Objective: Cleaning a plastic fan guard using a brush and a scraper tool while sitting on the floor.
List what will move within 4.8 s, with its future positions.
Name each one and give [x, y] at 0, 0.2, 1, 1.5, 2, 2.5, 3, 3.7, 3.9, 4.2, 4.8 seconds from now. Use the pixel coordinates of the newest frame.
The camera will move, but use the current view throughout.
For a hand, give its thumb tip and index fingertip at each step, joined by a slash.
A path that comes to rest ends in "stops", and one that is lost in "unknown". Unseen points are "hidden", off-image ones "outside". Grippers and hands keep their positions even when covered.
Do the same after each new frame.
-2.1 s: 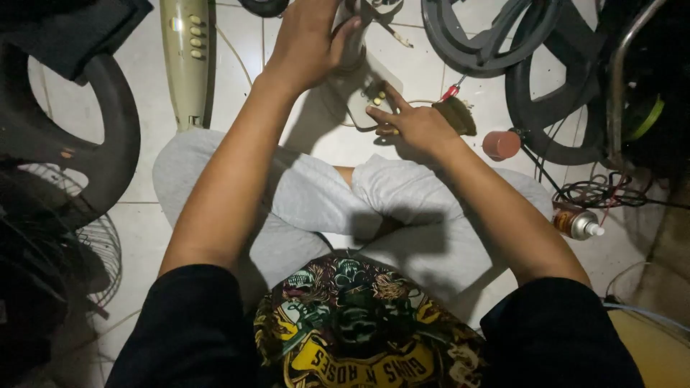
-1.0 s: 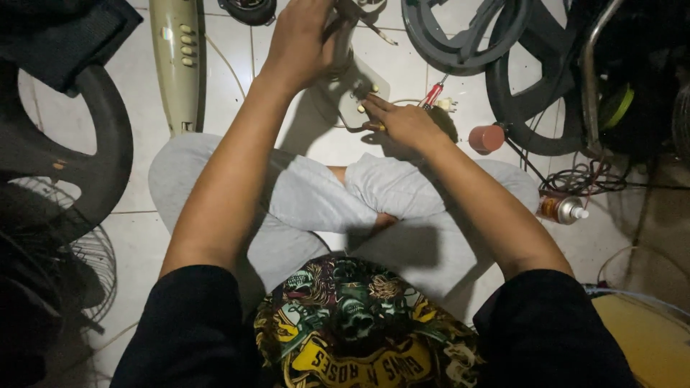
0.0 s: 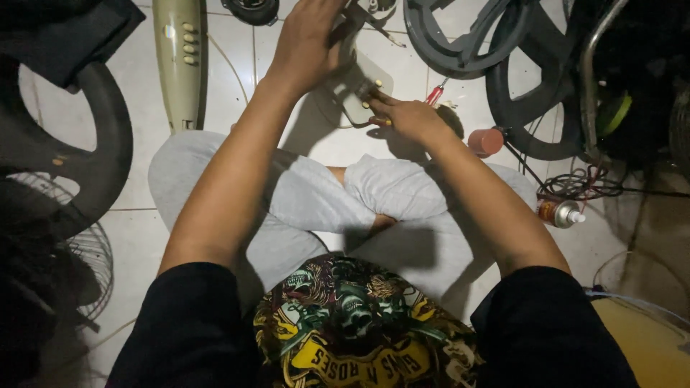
off-white fan stand with buttons and cord: [347, 67] [346, 65] [341, 58] [337, 73] [342, 78] [335, 59] [335, 59] [326, 52] [331, 56] [327, 48] [315, 31]
yellow paintbrush with red tip: [448, 116] [448, 116] [422, 102] [405, 52] [416, 52] [422, 78] [437, 78] [421, 102] [473, 46] [425, 94] [373, 62]
left hand: [341, 38]/outside [338, 36]/outside [348, 33]/outside outside [330, 0]/outside [326, 19]/outside outside outside outside outside outside
right hand: [376, 128]/[369, 104] [376, 121]/[371, 102] [416, 85]/[411, 66] [410, 38]/[402, 46] [409, 44]/[407, 55] [421, 74]/[420, 71] [434, 72]/[434, 72] [416, 119]/[418, 109] [464, 72]/[472, 61] [424, 112]/[428, 100] [375, 85]/[377, 74]

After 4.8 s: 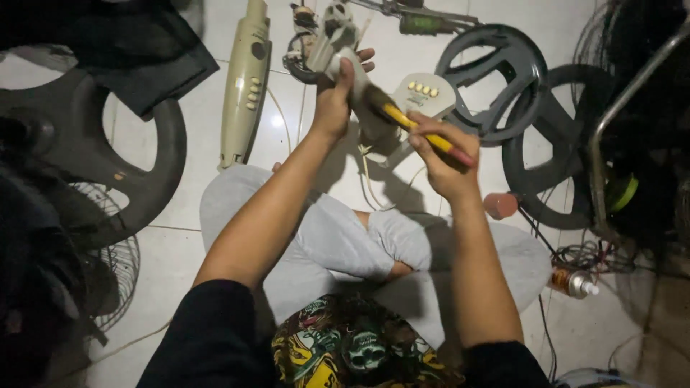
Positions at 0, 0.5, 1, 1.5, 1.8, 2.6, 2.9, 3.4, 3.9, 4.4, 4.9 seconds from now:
off-white fan stand with buttons and cord: [364, 97] [372, 88] [336, 97] [345, 107] [347, 108] [346, 121] [348, 124] [349, 126] [399, 116] [407, 119] [409, 118]
yellow paintbrush with red tip: [412, 125] [498, 137] [451, 111] [491, 66] [498, 66] [431, 124] [424, 121] [432, 118] [558, 117] [505, 166] [480, 185]
left hand: [343, 62]/[368, 53] [406, 103]/[383, 66] [380, 113]/[402, 84] [410, 126]/[408, 100] [410, 128]/[408, 104] [406, 134]/[411, 108] [399, 126]/[409, 104] [415, 138]/[411, 105] [396, 132]/[395, 91] [389, 145]/[381, 90] [369, 145]/[363, 116]
right hand: [410, 142]/[413, 134] [492, 156]/[500, 127] [451, 109]/[484, 101] [508, 69]/[564, 50] [526, 74]/[576, 46] [395, 164]/[390, 150] [398, 208]/[390, 171] [421, 175]/[404, 166] [579, 111]/[615, 105] [511, 150]/[528, 134] [487, 156]/[501, 154]

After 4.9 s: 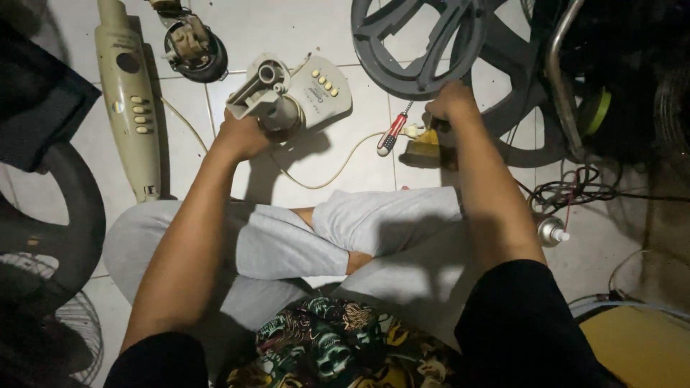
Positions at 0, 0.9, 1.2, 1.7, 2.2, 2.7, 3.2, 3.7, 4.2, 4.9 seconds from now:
off-white fan stand with buttons and cord: [286, 106] [294, 99] [299, 117] [299, 117] [299, 117] [299, 117] [287, 105] [384, 64] [430, 27] [414, 28]
grey round plastic fan guard: [418, 34] [458, 11] [516, 26] [423, 17] [421, 49] [462, 43] [491, 26] [513, 46] [576, 52] [411, 45]
left hand: [284, 132]/[272, 101] [277, 137]/[264, 99] [287, 158]/[261, 105] [363, 110]/[320, 86] [350, 99]/[357, 82] [413, 78]/[391, 48] [275, 132]/[260, 86] [378, 95]/[362, 57] [422, 67]/[406, 21] [256, 58]/[297, 22]
right hand: [432, 105]/[448, 98] [445, 36]/[457, 16] [551, 46]/[565, 25] [506, 77]/[489, 57] [517, 89]/[506, 83] [548, 97]/[532, 59] [549, 104]/[534, 76] [561, 122]/[549, 89] [598, 144]/[600, 113] [493, 109]/[482, 61]

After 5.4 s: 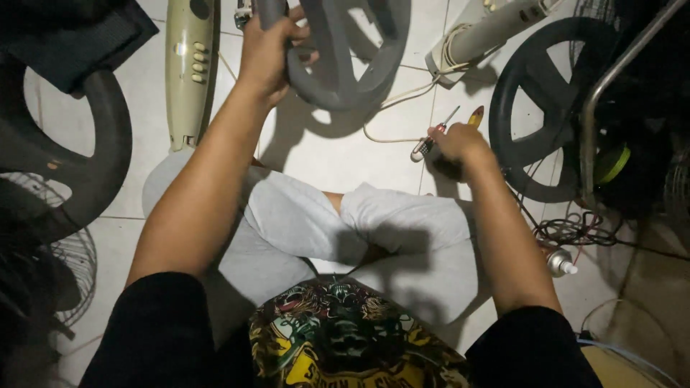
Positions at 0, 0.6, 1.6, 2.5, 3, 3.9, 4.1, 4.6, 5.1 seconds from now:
yellow paintbrush with red tip: [461, 142] [468, 138] [481, 104] outside outside [418, 57] [422, 58] [434, 3] outside
grey round plastic fan guard: [340, 38] [331, 53] [333, 58] [349, 63] [354, 60] [356, 52] [357, 57] [363, 61] [368, 62]
left hand: [295, 34]/[297, 6] [313, 25]/[310, 26] [326, 35]/[320, 20] [334, 61]/[337, 18] [334, 66]/[339, 18] [327, 47]/outside [325, 44]/outside [320, 63]/[335, 14] [363, 75]/[342, 22]
right hand: [434, 130]/[450, 145] [458, 127]/[478, 130] [486, 100]/[497, 87] outside/[454, 44] outside/[456, 29] [410, 65]/[437, 69] [412, 67]/[433, 63] [457, 25]/outside [419, 29]/outside

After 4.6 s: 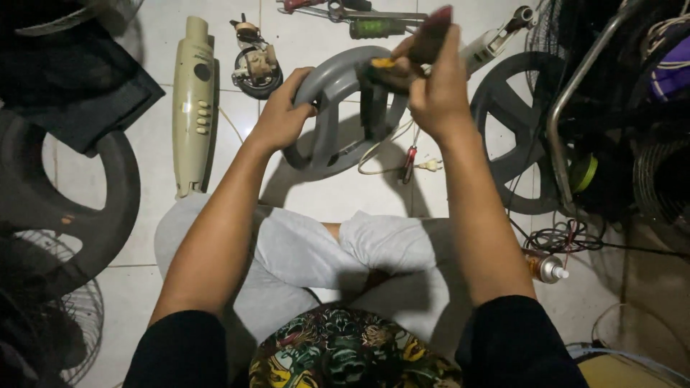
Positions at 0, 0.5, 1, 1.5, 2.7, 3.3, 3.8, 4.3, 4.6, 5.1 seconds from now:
yellow paintbrush with red tip: [397, 65] [401, 52] [417, 73] [406, 58] [406, 69] [388, 126] [420, 78] [373, 131] [396, 85] [472, 97]
left hand: [308, 115]/[317, 75] [346, 121]/[325, 81] [345, 116]/[324, 77] [349, 124]/[329, 83] [346, 122]/[326, 80] [347, 121]/[327, 79] [350, 126]/[332, 85] [355, 130]/[338, 91] [353, 126]/[336, 87] [349, 127]/[332, 87]
right hand: [420, 78]/[419, 25] [389, 82]/[417, 24] [387, 99]/[408, 71] [392, 89]/[410, 30] [388, 86]/[403, 69] [374, 91]/[381, 75] [400, 98]/[413, 74] [391, 109]/[383, 93] [394, 105]/[398, 70] [438, 101]/[451, 69]

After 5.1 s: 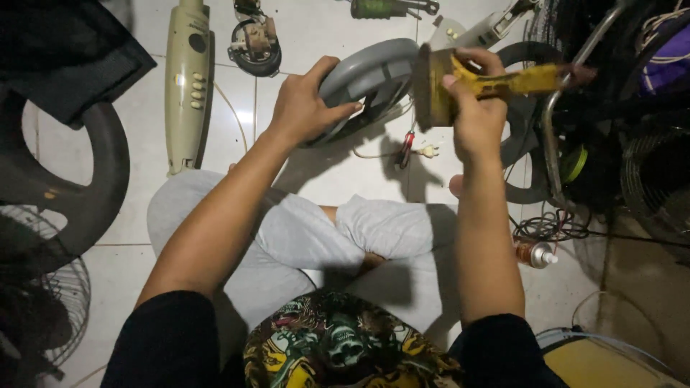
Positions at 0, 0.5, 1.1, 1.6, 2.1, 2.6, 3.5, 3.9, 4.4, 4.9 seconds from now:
yellow paintbrush with red tip: [485, 84] [434, 80] [418, 86] [431, 91] [414, 121] [426, 106] [427, 55] [433, 64] [395, 81] [419, 122]
right hand: [450, 86]/[466, 53] [420, 60]/[449, 48] [395, 76]/[412, 58] [411, 84]/[438, 62] [395, 119]/[409, 99] [397, 106]/[417, 94] [414, 57]/[442, 21] [419, 65]/[442, 32] [395, 91]/[400, 79] [401, 120]/[415, 111]

